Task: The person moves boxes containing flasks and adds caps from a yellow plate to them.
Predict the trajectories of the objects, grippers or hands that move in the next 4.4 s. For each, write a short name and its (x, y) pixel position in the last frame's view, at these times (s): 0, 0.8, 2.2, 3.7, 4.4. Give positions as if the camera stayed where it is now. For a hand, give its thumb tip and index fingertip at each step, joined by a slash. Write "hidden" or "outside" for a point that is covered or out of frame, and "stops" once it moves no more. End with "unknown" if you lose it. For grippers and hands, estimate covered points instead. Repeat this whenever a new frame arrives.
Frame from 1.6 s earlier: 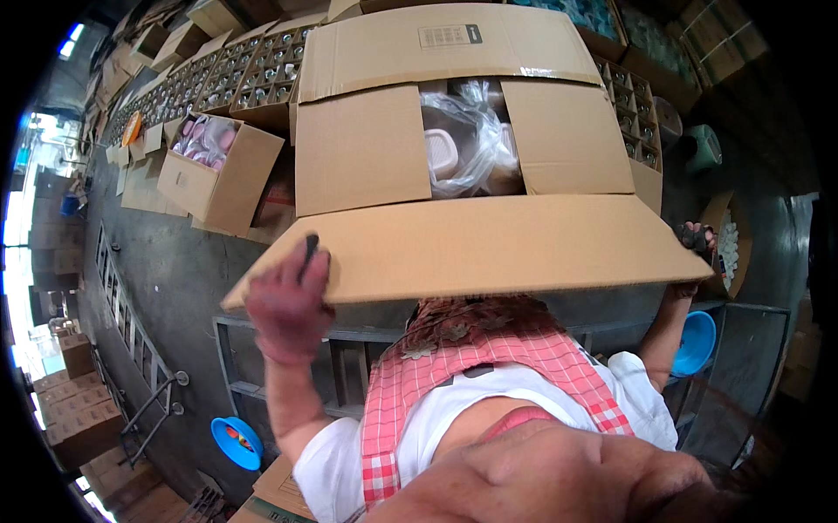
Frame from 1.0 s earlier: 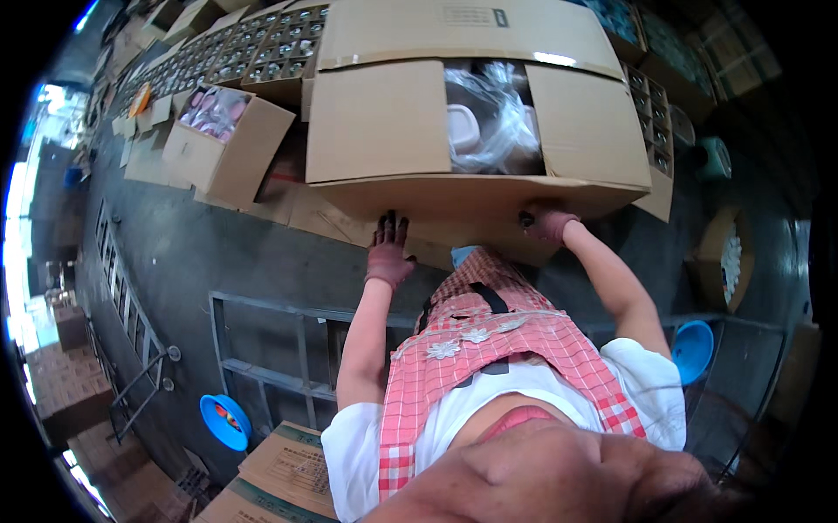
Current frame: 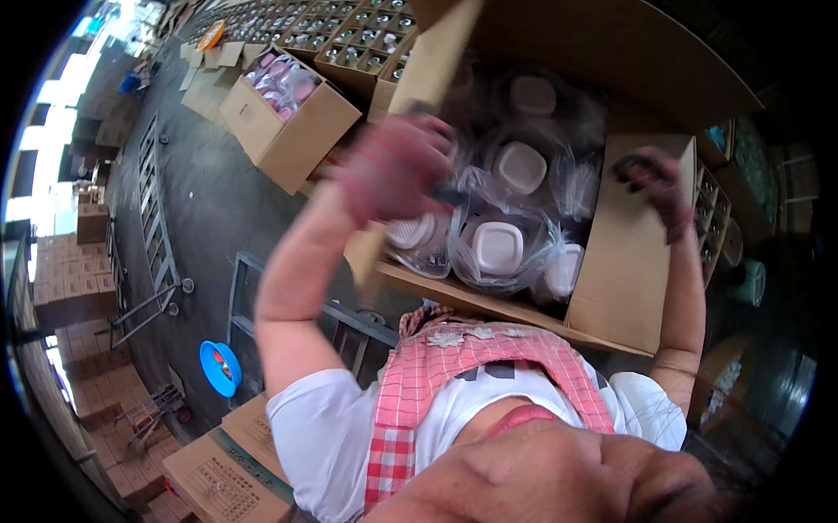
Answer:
cardboard box of beige flasks: (524, 203) (518, 189) (448, 169) (403, 157) (389, 181)
left hand: (434, 205)/(436, 175) (386, 169)/(382, 154) (304, 136)/(308, 128) (294, 123)/(298, 119) (321, 113)/(317, 99)
right hand: (640, 169)/(631, 163) (648, 265)/(646, 249) (577, 289)/(590, 284) (456, 165)/(479, 166) (478, 205)/(492, 212)

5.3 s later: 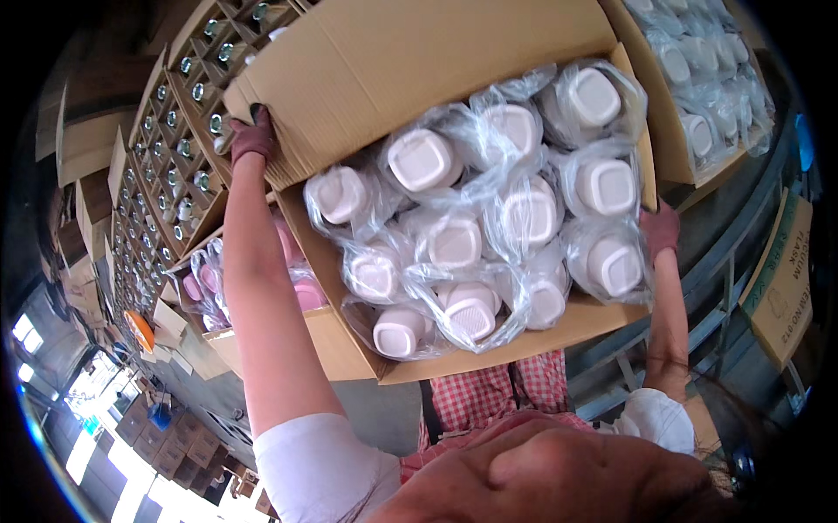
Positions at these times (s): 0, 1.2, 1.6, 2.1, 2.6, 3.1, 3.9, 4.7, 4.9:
cardboard box of beige flasks: (478, 216) (474, 187) (492, 169) (491, 171) (507, 174) stops
cardboard box of pink flasks: (242, 294) (255, 297) (256, 304) (240, 354) (262, 321) (269, 354) stops
left hand: (265, 101)/(229, 116) (314, 297)/(299, 294) (302, 339)/(284, 331) (329, 422)/(304, 403) (384, 355)/(385, 355) (415, 361)/(419, 363) (543, 261)/(541, 261) (734, 442)/(734, 437) (720, 482)/(720, 478)
right hand: (645, 216)/(652, 205) (633, 152)/(642, 140) (647, 152)/(655, 141) (641, 194)/(654, 183) (651, 243)/(664, 243) (618, 310)/(625, 304) (579, 402)/(573, 400) outside outside

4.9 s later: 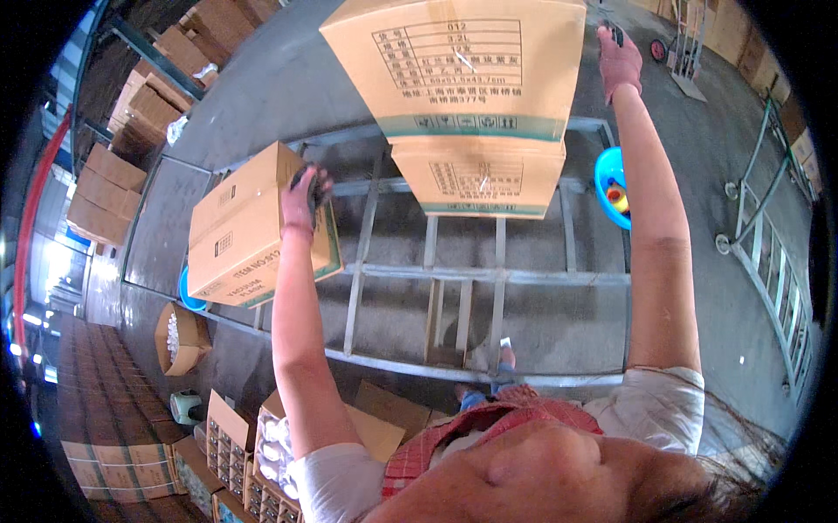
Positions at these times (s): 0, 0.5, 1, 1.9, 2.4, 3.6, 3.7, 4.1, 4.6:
cardboard box of pink flasks: (458, 65) (440, 76) (486, 83) (522, 147) (513, 239) outside outside outside outside
small box cutter: (615, 34) hidden hidden hidden hidden hidden outside (550, 518) (416, 510)
left hand: (310, 171)/(314, 169) (299, 24)/(301, 29) (338, 16)/(329, 21) (346, 234)/(362, 207) (333, 387)/(351, 352) outside outside outside outside
right hand: (598, 31)/(603, 32) outside/(585, 2) (611, 2)/(618, 1) (570, 366)/(546, 369) (566, 494)/(546, 500) (537, 516)/(535, 516) outside outside (407, 521)/(404, 515)

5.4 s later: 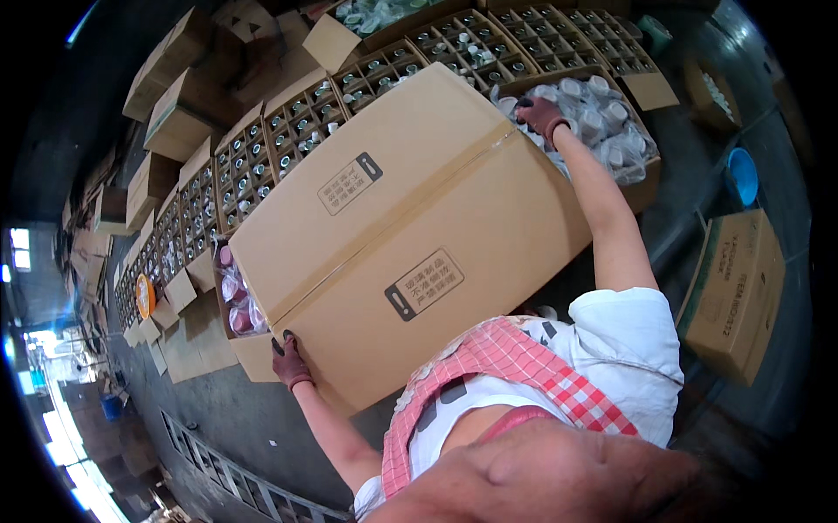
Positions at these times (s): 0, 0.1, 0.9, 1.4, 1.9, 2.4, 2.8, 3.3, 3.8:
cardboard box of pink flasks: (406, 235) (405, 234) (373, 270) (357, 284) (357, 275) (383, 266) (392, 249) (399, 239) (406, 254)
small box cutter: (522, 107) (521, 113) (355, 191) (281, 314) (305, 294) (458, 182) (558, 121) (544, 150) hidden
left hand: (290, 337)/(280, 338) (289, 342)/(282, 346) (316, 352)/(300, 360) (320, 351)/(302, 357) (316, 350)/(302, 356) (308, 346)/(285, 349) (348, 280)/(333, 272) (353, 283)/(334, 277) (325, 294)/(317, 305)
right hand: (520, 113)/(525, 116) (513, 118)/(516, 118) (368, 194)/(355, 184) (272, 301)/(272, 304) (312, 293)/(311, 286) (466, 175)/(462, 173) (560, 127)/(556, 124) (536, 156)/(539, 157) (571, 151)/(563, 151)

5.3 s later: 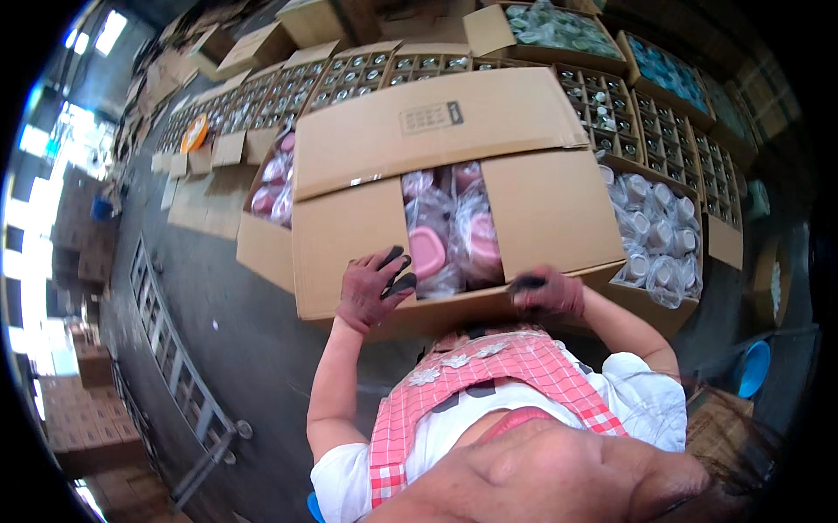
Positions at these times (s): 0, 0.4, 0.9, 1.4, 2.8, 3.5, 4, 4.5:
cardboard box of pink flasks: (445, 203) (453, 187) (425, 180) (429, 216) (270, 213) (183, 215) (169, 220) (150, 213)
left hand: (411, 291)/(405, 266) (416, 245)/(404, 234) (225, 266)/(212, 234) (315, 252)/(311, 256) (206, 248)/(210, 246) (154, 252)/(156, 250) (151, 260)/(153, 260) (136, 238)/(137, 238)
right hand: (518, 303)/(511, 295) (500, 222)/(494, 215) (675, 137)/(672, 123) (602, 183)/(607, 180) (455, 204)/(463, 196) (255, 181)/(262, 178) (219, 180)/(223, 177) (181, 197)/(185, 195)

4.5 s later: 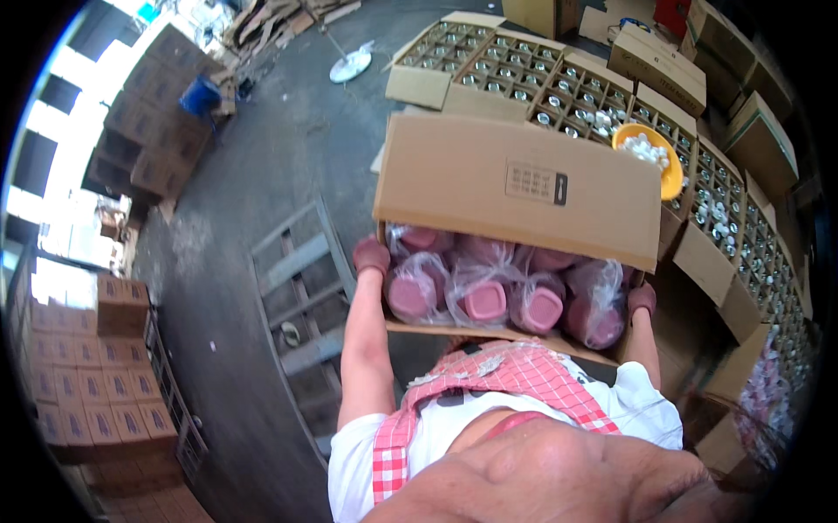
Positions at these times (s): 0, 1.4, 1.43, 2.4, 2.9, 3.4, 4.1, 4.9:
cardboard box of pink flasks: (511, 235) (494, 166) (492, 163) (489, 165) (563, 155) (647, 269) stops
left hand: (377, 241)/(376, 238) (404, 145)/(398, 134) (404, 138)/(398, 127) (440, 126)/(424, 124) (443, 159)/(440, 143) (507, 225)/(505, 222) (610, 298)/(604, 300) (667, 459)/(664, 456)
right hand: (637, 284)/(638, 281) (574, 282)/(579, 286) (573, 283)/(578, 288) (560, 283)/(567, 288) (584, 246)/(583, 249) (503, 364)/(511, 363) (498, 475)/(493, 468) outside

